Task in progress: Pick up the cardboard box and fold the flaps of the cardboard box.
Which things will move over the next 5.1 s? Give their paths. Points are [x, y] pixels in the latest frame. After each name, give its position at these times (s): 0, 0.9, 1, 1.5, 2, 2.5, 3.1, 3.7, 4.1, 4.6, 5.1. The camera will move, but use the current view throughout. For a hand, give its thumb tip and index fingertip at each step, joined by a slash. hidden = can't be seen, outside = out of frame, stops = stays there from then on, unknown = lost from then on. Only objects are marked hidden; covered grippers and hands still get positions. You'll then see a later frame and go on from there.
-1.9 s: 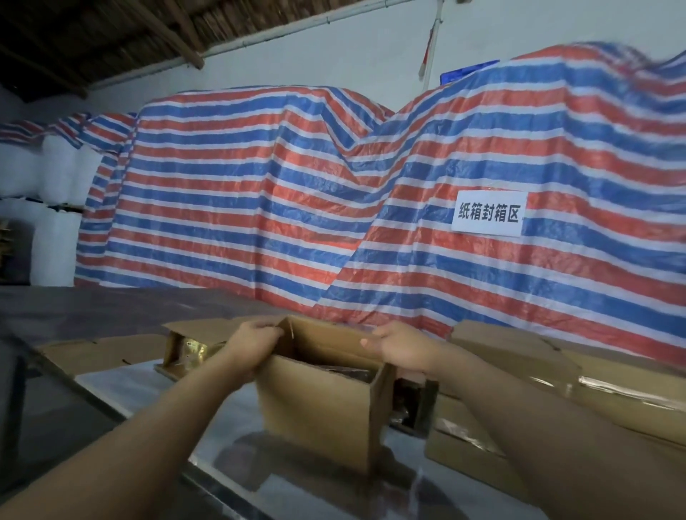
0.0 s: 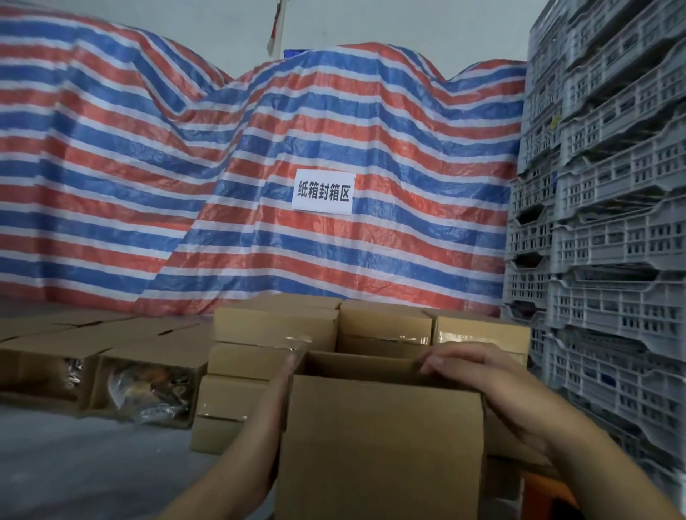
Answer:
brown cardboard box: [384, 440] [385, 445] [383, 446] [377, 449] [375, 457] [377, 465] [377, 472] [378, 480] [380, 479] [378, 485] [374, 501]
left hand: [299, 356]/[326, 370] [325, 396]/[333, 387] [326, 398]/[340, 390] [320, 396]/[336, 371] [324, 400]/[338, 384] [305, 366]/[347, 385] [330, 393]/[330, 410] [328, 402]/[320, 336] [333, 411]/[343, 396] [334, 420]/[348, 395] [449, 445]/[426, 385]
right hand: [428, 363]/[415, 371] [397, 385]/[386, 361] [402, 382]/[387, 360] [504, 369]/[450, 369] [432, 422]/[408, 399] [455, 387]/[414, 418] [440, 402]/[414, 399] [451, 411]/[434, 416] [453, 414]/[434, 413] [438, 425]/[417, 402] [436, 421]/[417, 407]

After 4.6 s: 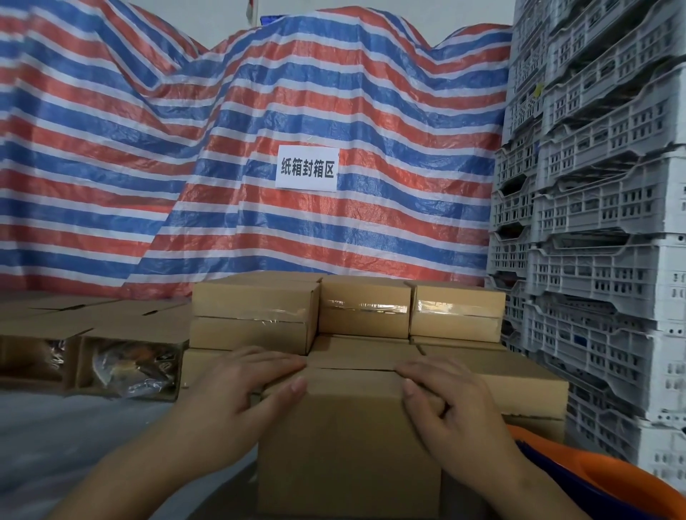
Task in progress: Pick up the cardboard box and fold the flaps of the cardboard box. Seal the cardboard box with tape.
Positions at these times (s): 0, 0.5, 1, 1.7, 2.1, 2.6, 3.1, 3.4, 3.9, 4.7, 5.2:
brown cardboard box: [350, 437] [347, 452] [354, 445] [346, 465] [351, 453] [353, 445] [350, 451] [350, 453] [353, 444] stops
orange and blue tape dispenser: [592, 477] [592, 477] [592, 477] [572, 493] [497, 315] [349, 317] [351, 324] [408, 329] [347, 346] [331, 358] [336, 356]
left hand: [304, 380]/[321, 358] [413, 397]/[398, 346] [405, 404]/[392, 355] [406, 401]/[392, 368] [363, 320]/[369, 369] [277, 288]/[332, 315] [302, 317]/[318, 321] [273, 325]/[284, 327] [251, 339]/[266, 336] [255, 391]/[260, 411] [241, 362]/[248, 396]
right hand: [405, 381]/[388, 362] [403, 377]/[388, 367] [456, 372]/[485, 399] [510, 451]/[550, 443] [484, 264]/[467, 317] [372, 260]/[375, 297] [354, 258]/[369, 299] [383, 275]/[395, 309] [318, 289]/[348, 319] [313, 298]/[342, 326] [321, 298]/[333, 321]

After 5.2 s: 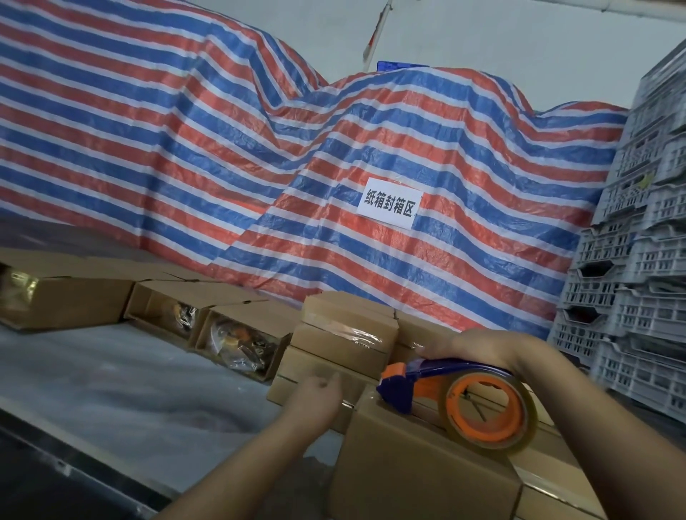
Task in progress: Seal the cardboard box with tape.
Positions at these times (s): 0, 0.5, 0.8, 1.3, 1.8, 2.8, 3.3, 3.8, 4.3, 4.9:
brown cardboard box: [424, 466] [423, 471] [425, 471] [426, 491] [424, 491] [423, 471] [407, 464] stops
orange and blue tape dispenser: [469, 402] [469, 404] [544, 411] [551, 434] [619, 463] [648, 516] outside outside outside outside
left hand: [342, 372]/[344, 401] [376, 384]/[371, 402] [373, 386]/[371, 405] [451, 421]/[426, 398] [449, 458]/[428, 415] [530, 505]/[506, 429] [533, 508]/[520, 434] [540, 509]/[530, 449] [541, 511]/[528, 455] outside/[518, 428]
right hand: [417, 342]/[421, 363] [415, 342]/[428, 370] [466, 352]/[493, 381] [466, 373]/[488, 390] [524, 397]/[556, 426] [551, 428]/[570, 470] [598, 441]/[642, 492] [560, 496]/outside [585, 461]/outside [518, 367]/[486, 364]

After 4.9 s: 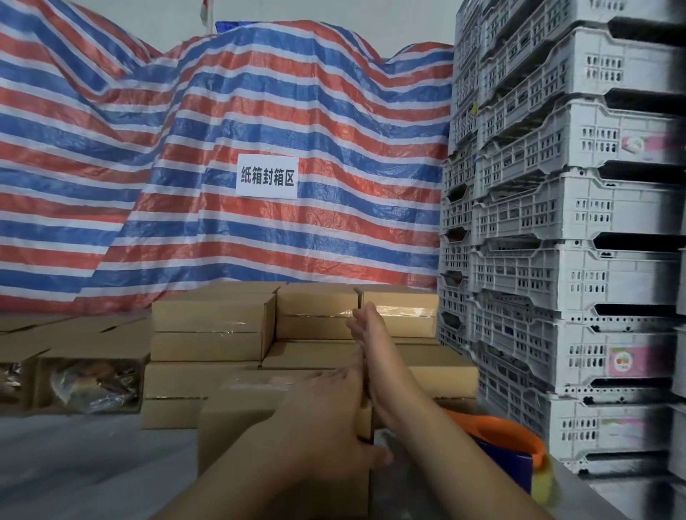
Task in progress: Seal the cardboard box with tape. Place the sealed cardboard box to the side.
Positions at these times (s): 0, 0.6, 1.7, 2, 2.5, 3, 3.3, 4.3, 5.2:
brown cardboard box: [281, 437] [291, 444] [299, 439] [306, 406] [349, 301] [326, 326] [321, 325] [323, 317] [323, 317]
left hand: [396, 451]/[376, 357] [376, 433]/[363, 334] [228, 399]/[241, 408] [239, 361]/[248, 374] [347, 323]/[317, 260] [317, 310]/[302, 306] [306, 301]/[300, 290] [233, 445]/[224, 496] outside
right hand: [362, 303]/[346, 309] [370, 372]/[344, 385] [375, 398]/[374, 427] [352, 393]/[354, 383] [371, 268]/[383, 302] [355, 293]/[362, 311] [352, 286]/[364, 318] [273, 403]/[290, 433] outside

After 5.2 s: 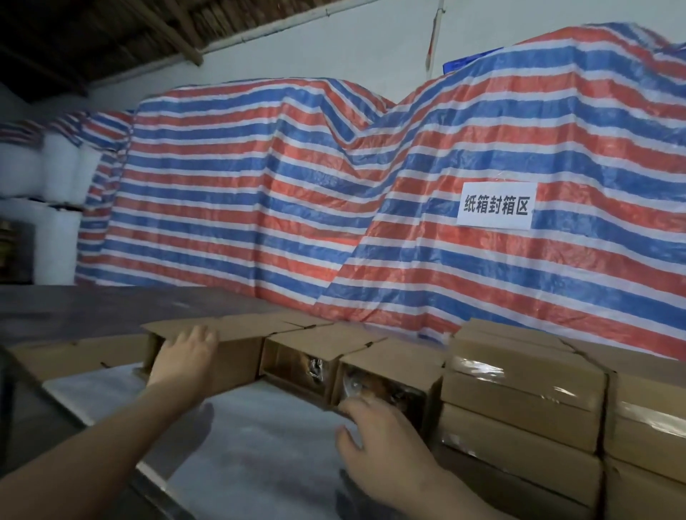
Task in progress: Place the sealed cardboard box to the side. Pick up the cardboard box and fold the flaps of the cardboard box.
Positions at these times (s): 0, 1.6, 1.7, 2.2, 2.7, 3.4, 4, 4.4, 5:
brown cardboard box: [212, 352] [489, 502] outside outside outside outside outside outside outside
left hand: [210, 362]/[215, 331] [488, 388]/[483, 386] [511, 401]/[509, 392] unknown
right hand: [333, 420]/[334, 415] [552, 420]/[529, 426] [647, 452]/[620, 458] outside outside outside outside outside outside

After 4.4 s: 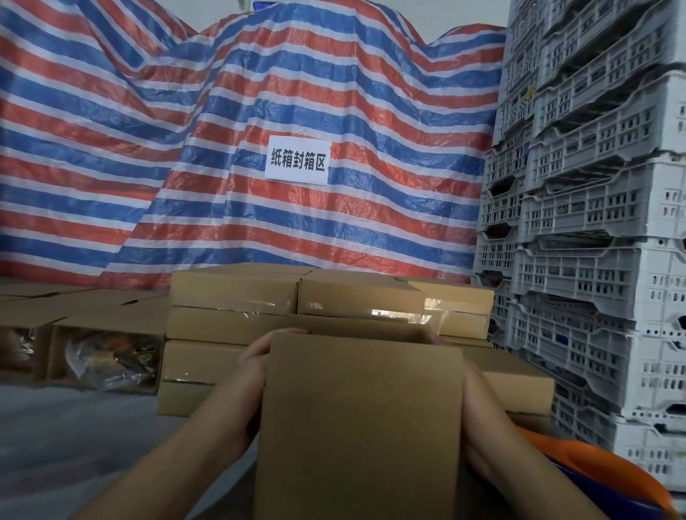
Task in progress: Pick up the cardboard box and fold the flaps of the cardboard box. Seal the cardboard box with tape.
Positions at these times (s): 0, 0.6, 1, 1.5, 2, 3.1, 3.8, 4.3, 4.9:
brown cardboard box: [361, 420] [361, 419] [357, 433] [357, 434] [355, 433] [353, 450] [341, 468] [345, 455] [343, 445]
orange and blue tape dispenser: [600, 477] [600, 477] [600, 477] [600, 477] [600, 477] [600, 477] [530, 476] [476, 316] [386, 313]
left hand: [301, 349]/[316, 334] [287, 336]/[314, 341] [293, 356]/[312, 357] [291, 359]/[296, 313] [290, 345]/[308, 338] [411, 416]/[395, 352] [411, 371]/[391, 355] [325, 290]/[352, 344] [275, 255]/[323, 293]
right hand: [422, 336]/[402, 362] [439, 328]/[408, 357] [445, 319]/[405, 373] [401, 366]/[394, 374] [411, 353]/[398, 351] [420, 352]/[401, 367] [508, 430]/[543, 456] [491, 246]/[479, 324] [347, 234]/[372, 301]

